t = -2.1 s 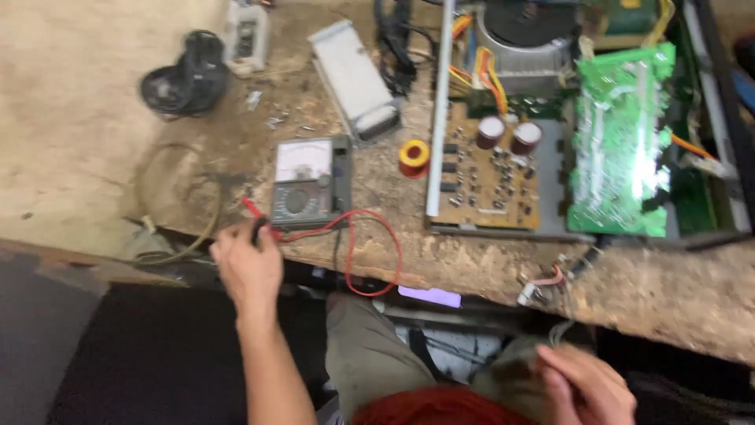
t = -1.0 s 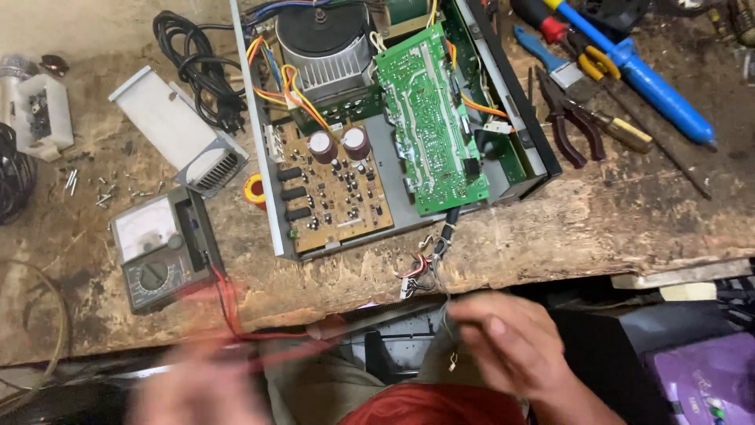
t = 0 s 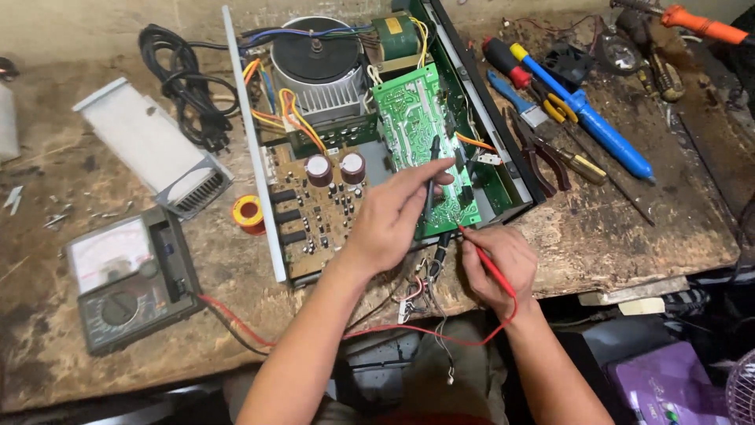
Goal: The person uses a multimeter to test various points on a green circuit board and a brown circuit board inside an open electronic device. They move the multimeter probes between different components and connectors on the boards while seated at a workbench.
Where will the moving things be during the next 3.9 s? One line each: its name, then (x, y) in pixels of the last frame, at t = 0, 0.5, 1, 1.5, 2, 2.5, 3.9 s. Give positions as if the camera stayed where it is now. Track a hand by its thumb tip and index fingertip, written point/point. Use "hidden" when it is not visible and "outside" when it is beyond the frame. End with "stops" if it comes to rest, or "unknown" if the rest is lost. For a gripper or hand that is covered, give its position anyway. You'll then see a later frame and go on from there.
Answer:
black multimeter probe: (432, 179) (427, 219) stops
left hand: (421, 189)/(452, 163) (446, 213)/(448, 200) (450, 221)/(451, 218) (452, 216)/(457, 216) stops

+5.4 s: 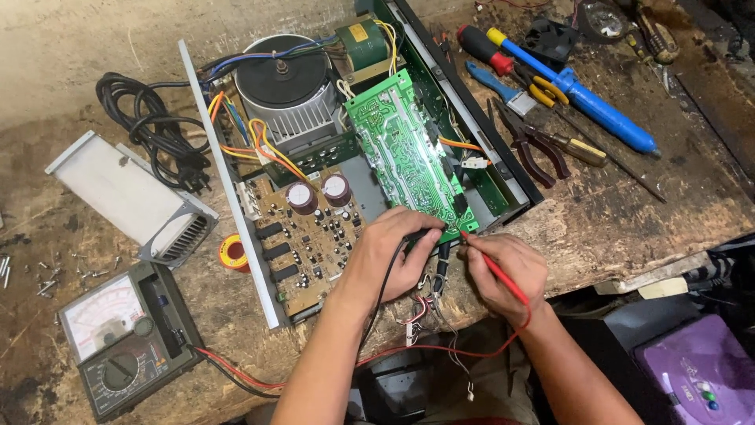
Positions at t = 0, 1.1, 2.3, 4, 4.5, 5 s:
red multimeter probe: (498, 270) (499, 270) (493, 307) (504, 307) (496, 309) (534, 242)
black multimeter probe: (416, 235) (419, 235) (418, 236) (281, 413) outside (461, 224)
blue-handled paintbrush: (508, 93) (508, 93) (508, 93) (637, 116) (606, 131) (606, 131)
left hand: (436, 232)/(442, 229) (440, 231)/(447, 226) (442, 237)/(447, 229) outside/(280, 409) outside/(355, 408) (485, 228)/(485, 208)
right hand: (469, 248)/(467, 244) (470, 247)/(465, 243) (501, 301)/(478, 278) (613, 162)/(607, 150) (504, 313)/(490, 296) (519, 238)/(522, 234)

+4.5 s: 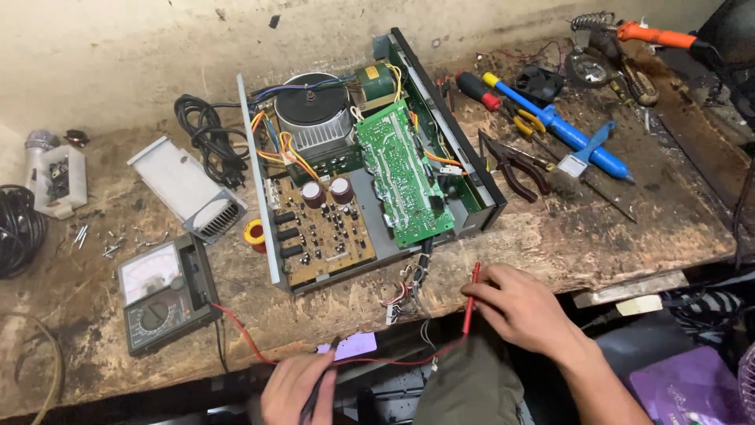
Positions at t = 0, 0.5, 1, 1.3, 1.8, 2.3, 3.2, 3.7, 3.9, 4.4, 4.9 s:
red multimeter probe: (471, 300) (495, 234) (483, 242) stops
black multimeter probe: (321, 378) (423, 204) (436, 198) (433, 200) (439, 204) (445, 206) (441, 193) (448, 190) stops
left hand: (333, 366)/(335, 354) (440, 207)/(442, 193) (457, 194)/(455, 189) (454, 198)/(451, 197) (460, 197)/(452, 193) (462, 195)/(451, 194) (458, 187)/(451, 185) stops
right hand: (477, 303)/(466, 288) (482, 230)/(486, 228) (469, 233)/(465, 228) stops

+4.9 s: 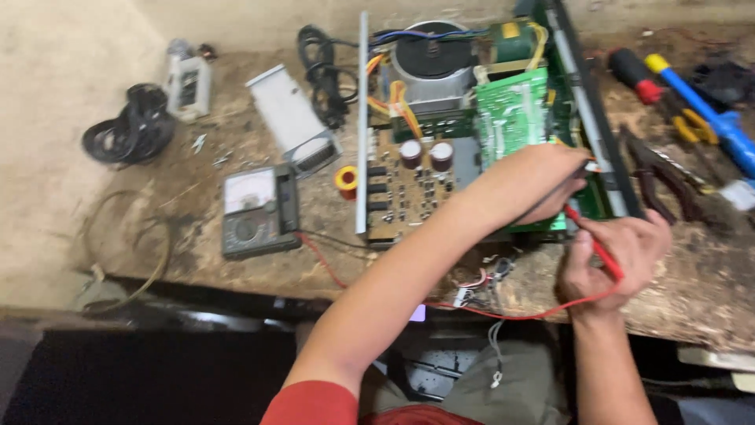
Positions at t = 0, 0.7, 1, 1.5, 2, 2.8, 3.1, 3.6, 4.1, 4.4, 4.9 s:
black multimeter probe: (564, 183) (560, 181) (505, 232) (526, 236) (521, 237) stops
left hand: (581, 181)/(576, 178) (579, 181)/(576, 178) (542, 218)/(550, 201) (548, 228)/(556, 219) (543, 229)/(554, 217) (535, 229)/(547, 216) stops
right hand: (590, 234)/(583, 230) (587, 230)/(579, 228) (580, 228)/(574, 224) (579, 227)/(574, 223) (579, 227)/(573, 223) (583, 230)/(577, 229) (593, 235)/(589, 227) (581, 222)/(584, 219) stops

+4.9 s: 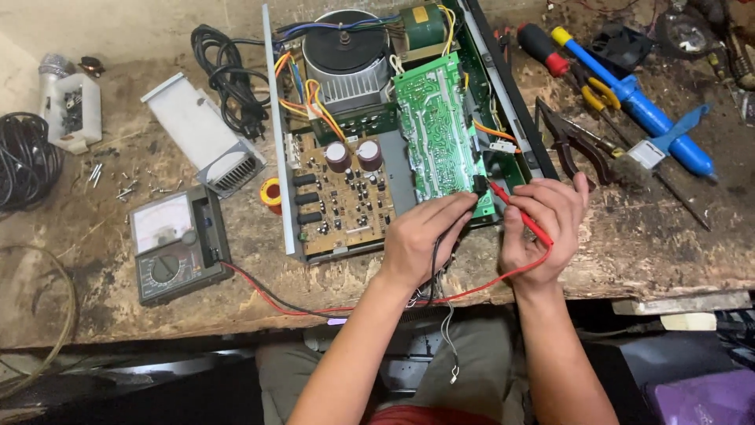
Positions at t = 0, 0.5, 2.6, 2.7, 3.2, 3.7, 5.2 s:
red multimeter probe: (521, 214) (521, 214) (390, 360) (403, 348) (471, 234) (464, 226) (472, 227)
black multimeter probe: (452, 224) (456, 223) (381, 313) (386, 313) (411, 251) (415, 228) (417, 234)
left hand: (469, 216)/(476, 203) (468, 215)/(478, 200) (394, 305)/(397, 287) (400, 298)/(404, 279) (423, 249)/(422, 234) (420, 235)/(420, 223) (427, 233)/(425, 222)

